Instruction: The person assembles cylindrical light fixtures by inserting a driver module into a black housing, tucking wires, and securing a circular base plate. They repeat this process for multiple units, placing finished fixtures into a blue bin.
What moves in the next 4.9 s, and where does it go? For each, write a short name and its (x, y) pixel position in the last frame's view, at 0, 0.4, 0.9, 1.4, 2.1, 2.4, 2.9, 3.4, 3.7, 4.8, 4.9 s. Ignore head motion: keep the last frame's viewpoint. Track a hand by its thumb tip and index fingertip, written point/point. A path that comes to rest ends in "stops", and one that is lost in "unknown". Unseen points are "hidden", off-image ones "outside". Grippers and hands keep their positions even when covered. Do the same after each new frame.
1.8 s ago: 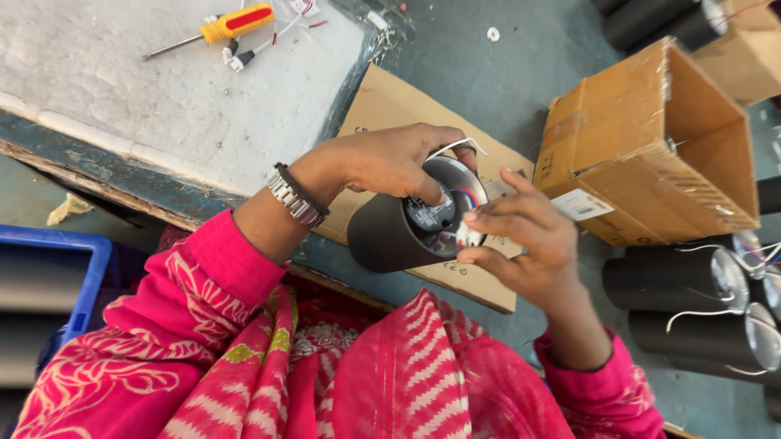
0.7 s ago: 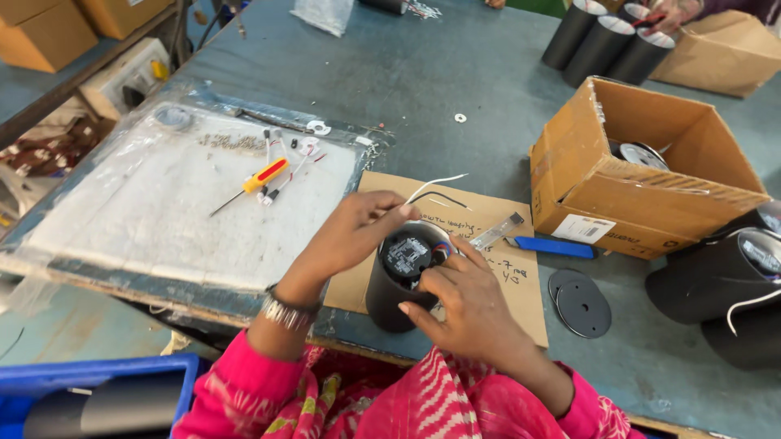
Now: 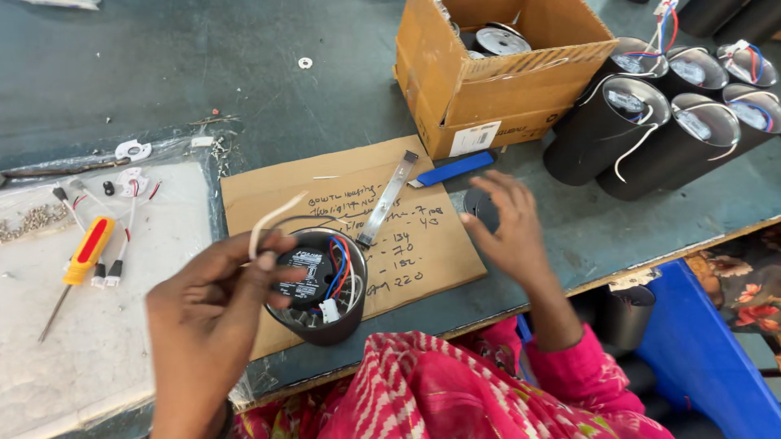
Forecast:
black cylindrical housing: (317, 290) (323, 276) (324, 260) (320, 256) (333, 288) (321, 279) (365, 226) (374, 212) (377, 209) (377, 224) (375, 225)
round base plate: (481, 210) (495, 189) (397, 219) (383, 212) (267, 265) (264, 258) (352, 224) (400, 198) (417, 162) (415, 209) (411, 214)
left hand: (270, 260)/(280, 241) (342, 253)/(338, 250) (358, 263)/(346, 265) (371, 260)/(358, 278) (279, 260)/(266, 236) (285, 254)/(269, 223) (390, 264)/(327, 187) (411, 248)/(365, 171) (414, 245)/(372, 174) (414, 259)/(369, 196) (414, 261)/(367, 198)
right hand: (463, 225)/(476, 189) (478, 203)/(494, 157) (473, 206)/(418, 150) (472, 204)/(419, 137) (344, 266)/(320, 176) (317, 271)/(272, 234) (369, 223)/(337, 188) (408, 201)/(398, 158) (426, 183)/(422, 142) (413, 220)/(413, 179) (411, 224)/(411, 184)

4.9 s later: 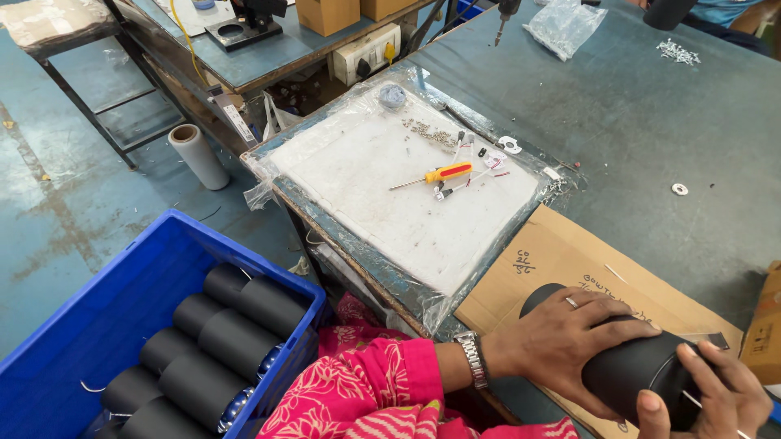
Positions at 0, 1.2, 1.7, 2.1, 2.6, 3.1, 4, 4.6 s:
black cylindrical housing: (613, 354) (610, 323) (610, 329) (608, 333) (592, 345) (604, 332) (576, 336) (606, 344)
round base plate: (681, 388) hidden hidden hidden (662, 371) (667, 365) (630, 364) (646, 361)
left hand: (616, 417)/(643, 331) (627, 353)/(665, 305) (625, 360)/(655, 314) (622, 391)/(646, 314) (586, 416)/(597, 333) (592, 375)/(653, 306) (576, 398)/(609, 303) (578, 383)/(633, 302)

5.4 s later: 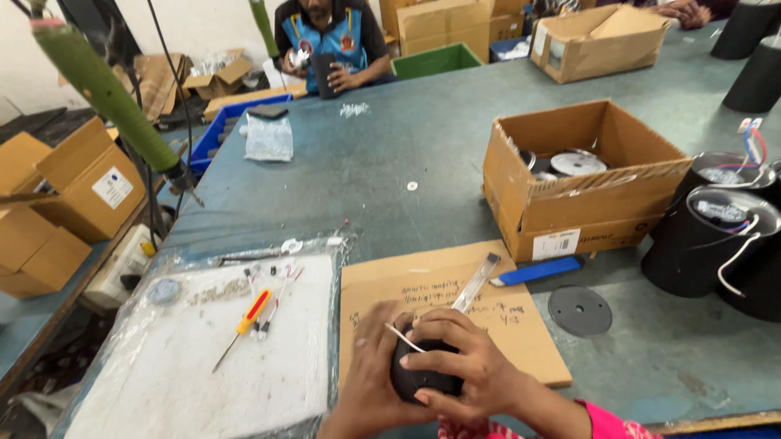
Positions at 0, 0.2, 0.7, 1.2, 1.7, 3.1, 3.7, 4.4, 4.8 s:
black cylindrical housing: (417, 368) (426, 364) (438, 340) (424, 381) (434, 306) (452, 327) (453, 332) (460, 329) (433, 332)
round base plate: (430, 368) (441, 362) (474, 324) (464, 305) (454, 288) (502, 315) (494, 337) (510, 312) (447, 331)
left hand: (438, 403)/(404, 319) (445, 400)/(423, 310) (474, 373)/(435, 299) (424, 394)/(409, 309) (448, 338)/(425, 261) (500, 352)/(472, 284) (479, 380)/(482, 297) (502, 362)/(479, 285) (453, 373)/(443, 290)
right hand: (426, 391)/(416, 354) (440, 401)/(422, 353) (464, 342)/(453, 306) (436, 405)/(421, 377) (439, 302)/(433, 275) (497, 309)/(493, 284) (494, 392)/(479, 345) (491, 302)/(476, 276) (473, 387)/(438, 376)

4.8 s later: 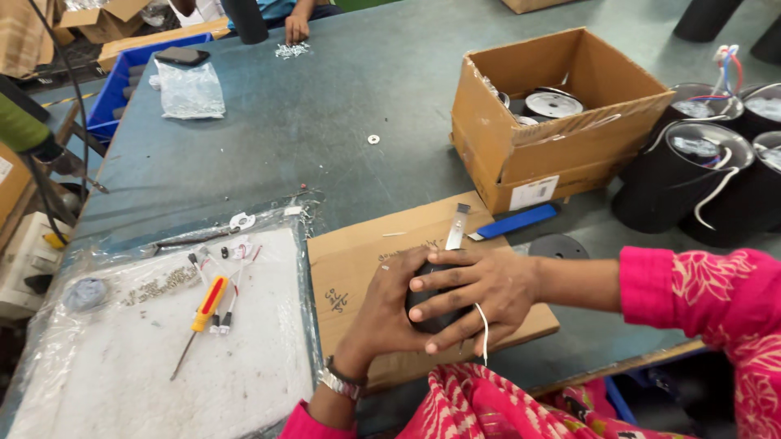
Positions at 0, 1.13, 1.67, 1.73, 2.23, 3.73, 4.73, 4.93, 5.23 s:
black cylindrical housing: (425, 299) (429, 304) (441, 309) (446, 309) (428, 293) (421, 291) (435, 263) (431, 258) (429, 258)
round base plate: (439, 296) (456, 305) (492, 307) (497, 308) (458, 298) (436, 280) (474, 240) (468, 233) (468, 234)
clear plastic bar tool: (456, 228) (456, 228) (456, 228) (456, 228) (456, 228) (463, 221) (470, 177) (469, 194) (465, 217)
left hand: (449, 337)/(431, 253) (466, 350)/(447, 264) (497, 340)/(472, 270) (498, 340)/(478, 273) (471, 344)/(457, 260) (447, 330)/(403, 245) (464, 291)/(459, 208) (458, 280)/(453, 204) (455, 278)/(458, 207)
right hand: (472, 350)/(436, 344) (465, 360)/(432, 332) (492, 320)/(465, 287) (498, 316)/(472, 281) (474, 350)/(442, 341) (467, 248)/(442, 229) (497, 209)/(480, 182) (497, 220)/(479, 193) (492, 235)/(479, 209)

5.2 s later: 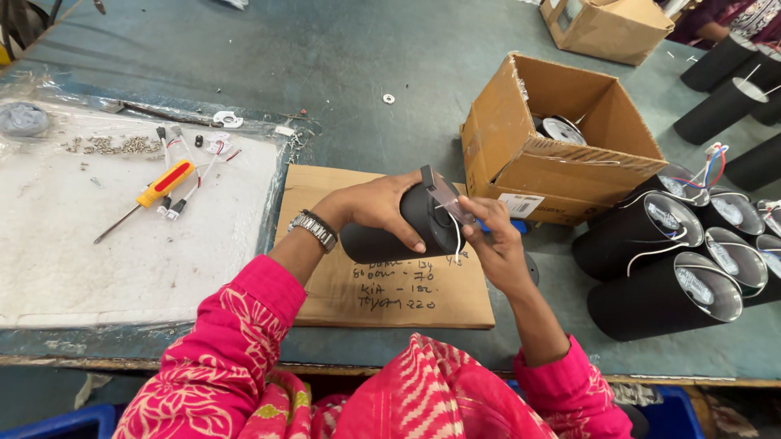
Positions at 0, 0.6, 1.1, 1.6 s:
black cylindrical housing: (400, 226) (416, 242) (411, 243) (414, 253)
round base plate: (444, 217) (467, 245) (455, 253) (458, 271)
clear plastic bar tool: (448, 201) (477, 242) (466, 250) (467, 274)
left hand: (418, 251)/(444, 190) (439, 283)/(461, 207) (424, 293)/(460, 213) (420, 304)/(460, 230)
right hand: (463, 228)/(462, 200) (481, 230)/(493, 187) (469, 271)/(468, 241) (458, 289)/(472, 253)

